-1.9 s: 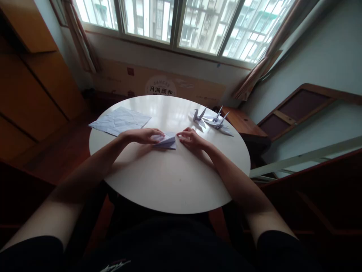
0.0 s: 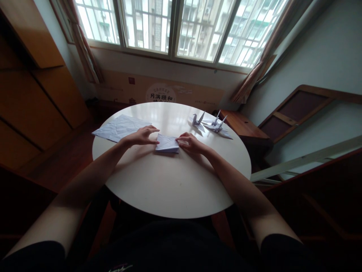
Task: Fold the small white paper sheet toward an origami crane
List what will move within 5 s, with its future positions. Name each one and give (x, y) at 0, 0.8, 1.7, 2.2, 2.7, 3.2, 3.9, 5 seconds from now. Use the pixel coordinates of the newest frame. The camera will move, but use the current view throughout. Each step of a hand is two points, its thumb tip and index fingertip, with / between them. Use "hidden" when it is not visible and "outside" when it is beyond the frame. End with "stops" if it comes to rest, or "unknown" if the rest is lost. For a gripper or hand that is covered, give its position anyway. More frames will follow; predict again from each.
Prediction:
small folded white origami paper: (167, 144) (168, 143) (169, 142) (172, 145) (172, 143) (177, 149) (177, 151) (172, 145)
left hand: (159, 144)/(160, 131) (160, 147)/(164, 140) (162, 148)/(161, 146) (165, 146)/(172, 140) (165, 146)/(167, 136) (168, 146)/(175, 143) (171, 146)/(177, 148) (169, 148)/(170, 150)
right hand: (178, 144)/(175, 140) (178, 143)/(175, 140) (176, 147)/(175, 147) (176, 145)/(174, 139) (176, 146)/(175, 137) (177, 141)/(173, 139) (182, 143)/(176, 145) (174, 151)/(173, 147)

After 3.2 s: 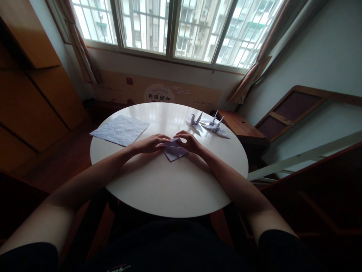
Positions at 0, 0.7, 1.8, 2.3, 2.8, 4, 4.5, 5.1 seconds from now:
small folded white origami paper: (175, 150) (175, 151) (170, 145) (169, 144) (169, 144) (168, 138) (170, 139) (165, 131)
left hand: (166, 147)/(173, 143) (169, 147)/(175, 149) (168, 149)/(169, 150) (167, 144)/(168, 141) (166, 145)/(170, 140) (164, 132)/(165, 136) (167, 141)/(166, 141) (161, 133)/(161, 134)
right hand: (175, 141)/(171, 139) (180, 143)/(174, 145) (172, 151)/(171, 148) (174, 144)/(173, 146) (172, 146)/(172, 144) (177, 137)/(174, 128) (176, 137)/(175, 140) (178, 135)/(173, 133)

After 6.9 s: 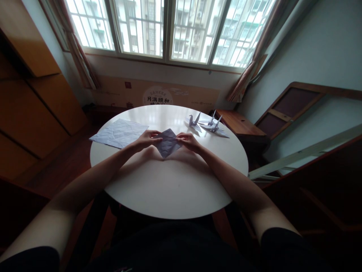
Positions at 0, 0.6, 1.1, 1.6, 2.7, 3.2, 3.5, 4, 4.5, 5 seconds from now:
small folded white origami paper: (167, 143) (168, 146) (164, 136) (168, 141) (167, 148) (167, 148) (166, 148) (169, 144) (174, 140) (172, 140)
left hand: (165, 141)/(164, 136) (164, 157)/(171, 142) (163, 134)/(165, 138) (166, 139)/(166, 144) (162, 150)/(164, 146) (160, 149)/(166, 142) (159, 143)/(165, 143) (167, 139)/(171, 134) (170, 149)/(175, 147) (165, 146)/(173, 143)
right hand: (174, 140)/(174, 142) (175, 139)/(173, 138) (177, 136)/(175, 125) (176, 134)/(175, 139) (173, 152)/(170, 148) (174, 147)/(169, 144) (173, 146)/(168, 140) (173, 146)/(172, 141) (178, 138)/(179, 133) (176, 138)/(175, 139)

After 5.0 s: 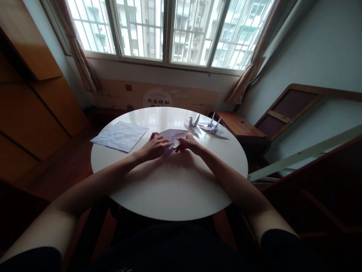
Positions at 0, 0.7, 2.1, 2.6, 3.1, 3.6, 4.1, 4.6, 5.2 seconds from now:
small folded white origami paper: (171, 141) (164, 138) (163, 143) (163, 145) (164, 145) (164, 139) (165, 136) (165, 136) (170, 143)
left hand: (165, 147)/(173, 145) (163, 145)/(162, 148) (159, 150)/(169, 141) (158, 149)/(159, 149) (157, 148)/(161, 145) (156, 144)/(159, 145) (162, 152)/(165, 147) (162, 152)/(166, 145) (163, 151)/(163, 152)
right hand: (175, 140)/(175, 141) (171, 150)/(170, 145) (174, 144)/(175, 145) (175, 141)/(176, 143) (174, 146)/(176, 146) (175, 147)/(173, 145) (175, 147)/(173, 146) (180, 136)/(178, 138) (177, 141)/(177, 142)

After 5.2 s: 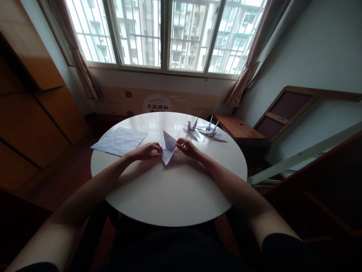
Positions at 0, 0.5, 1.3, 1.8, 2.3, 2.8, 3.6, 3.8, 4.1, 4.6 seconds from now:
small folded white origami paper: (169, 147) (168, 152) (166, 155) stops
left hand: (162, 156)/(162, 156) (164, 154)/(169, 147) stops
right hand: (175, 145)/(176, 146) (173, 146)/(176, 151) (171, 152)/(168, 152) (170, 155)/(167, 152) (172, 154)/(168, 151) (172, 154)/(168, 151) (172, 154)/(168, 151) (172, 154)/(168, 151) (171, 156)/(168, 153) (170, 155)/(168, 155)

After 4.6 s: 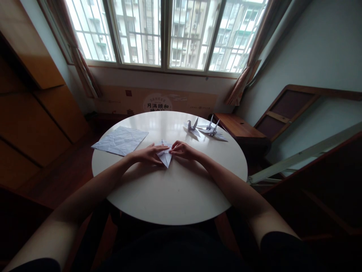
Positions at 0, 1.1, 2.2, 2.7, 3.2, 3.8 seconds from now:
small folded white origami paper: (165, 156) (167, 144) (168, 154) stops
left hand: (163, 165)/(170, 148) (164, 141)/(165, 142) (163, 161)/(168, 151) (161, 165)/(167, 152) (161, 163)/(166, 152) (161, 160)/(166, 152)
right hand: (171, 155)/(169, 154) (180, 134)/(173, 136) (173, 153)/(170, 151) stops

